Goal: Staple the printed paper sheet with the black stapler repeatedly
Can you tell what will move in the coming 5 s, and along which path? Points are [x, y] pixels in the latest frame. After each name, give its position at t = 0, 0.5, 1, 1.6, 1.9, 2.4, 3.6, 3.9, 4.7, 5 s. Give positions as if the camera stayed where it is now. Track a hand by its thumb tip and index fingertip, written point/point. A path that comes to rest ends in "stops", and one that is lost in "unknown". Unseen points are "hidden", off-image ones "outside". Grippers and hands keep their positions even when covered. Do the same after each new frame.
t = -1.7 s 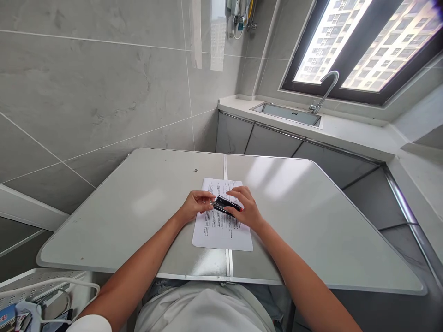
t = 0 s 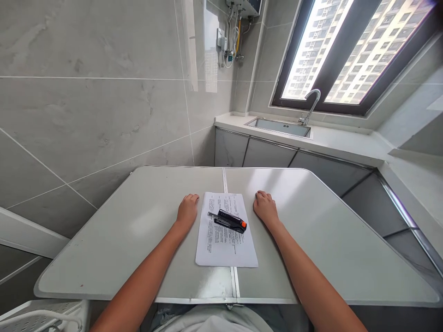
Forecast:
black stapler with orange button: [230, 221] [230, 221] [228, 221] [228, 220] [229, 219] [230, 224] [260, 201] [256, 204] [256, 210] [256, 212]
left hand: [196, 200]/[202, 200] [207, 205]/[208, 201] [214, 215]/[217, 213] [217, 219]/[218, 220] [209, 218]/[212, 220] [213, 221]/[216, 228] [247, 259]/[242, 221] [242, 246]/[241, 221] [238, 252]/[243, 231] [237, 250]/[241, 230]
right hand: [258, 199]/[255, 197] [256, 193]/[251, 190] [226, 227]/[223, 212] [228, 225]/[223, 213] [228, 225]/[224, 213] [228, 229]/[224, 218] [257, 203]/[257, 196] [253, 207]/[252, 198] [253, 214]/[248, 206] [254, 216]/[248, 207]

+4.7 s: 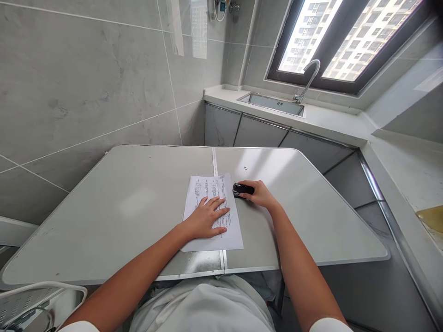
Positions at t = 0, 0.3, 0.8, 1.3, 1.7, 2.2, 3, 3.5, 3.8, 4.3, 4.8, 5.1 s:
black stapler with orange button: [244, 190] [245, 191] [242, 189] [237, 186] [236, 186] [234, 186] [234, 186] [234, 186] [234, 187] [233, 187] [234, 185] [242, 180]
printed white paper sheet: [212, 210] [210, 210] [215, 226] [214, 230] [210, 233] stops
left hand: [226, 230]/[231, 210] [225, 228]/[229, 209] [227, 225]/[231, 208] [229, 214]/[229, 195] unknown
right hand: [241, 194]/[237, 185] [242, 195]/[237, 187] [239, 193]/[234, 184] [235, 187]/[229, 180] [234, 186]/[228, 179] [233, 187]/[227, 180] [233, 188]/[226, 182] [233, 188]/[226, 183] [233, 187]/[226, 183] [233, 187]/[226, 185] [236, 188]/[230, 179] [245, 184]/[245, 181]

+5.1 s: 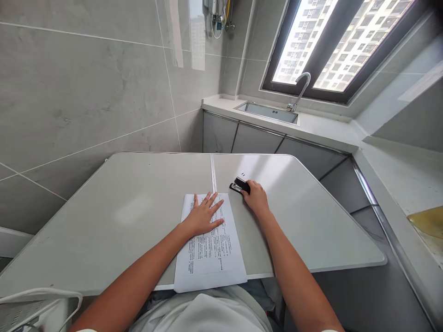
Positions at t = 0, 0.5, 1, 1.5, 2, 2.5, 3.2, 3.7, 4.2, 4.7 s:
black stapler with orange button: [241, 186] [233, 189] [207, 216] [249, 208] [254, 211] [254, 211] [254, 211] [254, 211] [251, 214] [224, 219]
printed white paper sheet: [208, 239] [208, 239] [212, 232] [253, 220] [258, 220] [258, 220] [258, 220] [258, 220] [257, 225] [227, 232]
left hand: [225, 219]/[225, 200] [173, 178]/[173, 194] [172, 179]/[169, 191] [176, 180]/[172, 193] [178, 181]/[176, 193] [178, 181]/[176, 193] [220, 216]/[224, 211] [234, 229]/[234, 213] [233, 226]/[242, 221] [199, 217]/[209, 210]
right hand: [244, 190]/[244, 187] [231, 194]/[234, 193] [211, 222]/[211, 219] [249, 213]/[251, 211] [273, 191]/[274, 196] [276, 190]/[279, 195] [265, 194]/[261, 193] [254, 197]/[247, 191] [247, 198]/[242, 193] [225, 205]/[218, 200]

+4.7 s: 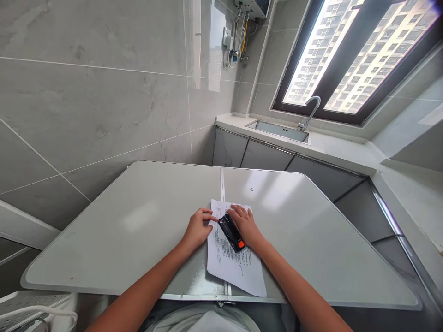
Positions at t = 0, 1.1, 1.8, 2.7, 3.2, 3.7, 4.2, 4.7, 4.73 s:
black stapler with orange button: [231, 232] [181, 220] stops
printed white paper sheet: [234, 246] [178, 231] stops
left hand: [208, 228]/[218, 222] [164, 199]/[168, 200] [168, 195]/[172, 196] [171, 196]/[176, 198] [174, 199]/[178, 196] [174, 200]/[178, 199] [174, 197]/[177, 194] [175, 196]/[177, 190] [175, 196]/[177, 190]
right hand: [234, 218]/[227, 212] [252, 194]/[248, 194] [189, 187]/[187, 182] [208, 203]/[207, 208] [198, 218]/[193, 209] [200, 215]/[194, 205] [214, 201]/[211, 205] [214, 203]/[217, 209] [214, 203]/[217, 209]

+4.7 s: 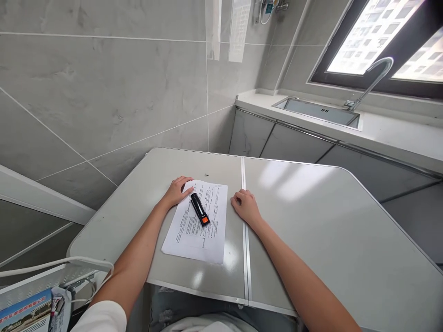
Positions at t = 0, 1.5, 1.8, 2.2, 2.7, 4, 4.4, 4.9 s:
black stapler with orange button: [200, 209] [200, 209] [200, 209] [200, 209] [200, 209] [214, 215] [231, 217] [241, 218]
printed white paper sheet: [199, 219] [198, 222] [200, 222] [197, 223] [197, 222] [213, 224] [232, 227] [249, 230]
left hand: [193, 188]/[194, 181] [193, 188]/[199, 184] [192, 185]/[197, 182] [190, 184]/[191, 181] [191, 183]/[190, 180] [183, 178]/[183, 180] [200, 186]/[202, 188] [240, 221]/[240, 202]
right hand: [234, 199]/[237, 205] [229, 200]/[230, 201] [226, 203]/[226, 198] [222, 206]/[224, 205] [222, 210]/[225, 204] [237, 213]/[235, 210] [256, 218]/[256, 216] [263, 215]/[266, 216]

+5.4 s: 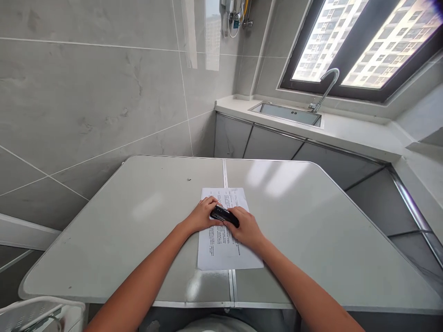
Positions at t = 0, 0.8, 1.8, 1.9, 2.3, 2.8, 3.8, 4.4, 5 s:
black stapler with orange button: [225, 217] [228, 211] [226, 212] [225, 213] [223, 212] [226, 204] [230, 201] [227, 209] [219, 208]
left hand: [224, 225]/[223, 210] [219, 218]/[218, 212] [215, 219]/[215, 208] [215, 219]/[215, 208] [215, 220]/[216, 205] [210, 198]/[213, 194] [205, 196]/[210, 191] [203, 194]/[206, 190] [203, 195]/[207, 194]
right hand: [227, 221]/[226, 214] [234, 212]/[231, 203] [245, 210]/[257, 218] [244, 208]/[251, 218] [227, 217]/[223, 208] [236, 211]/[227, 205] [239, 208]/[231, 202] [228, 212]/[229, 205] [223, 200]/[215, 200]

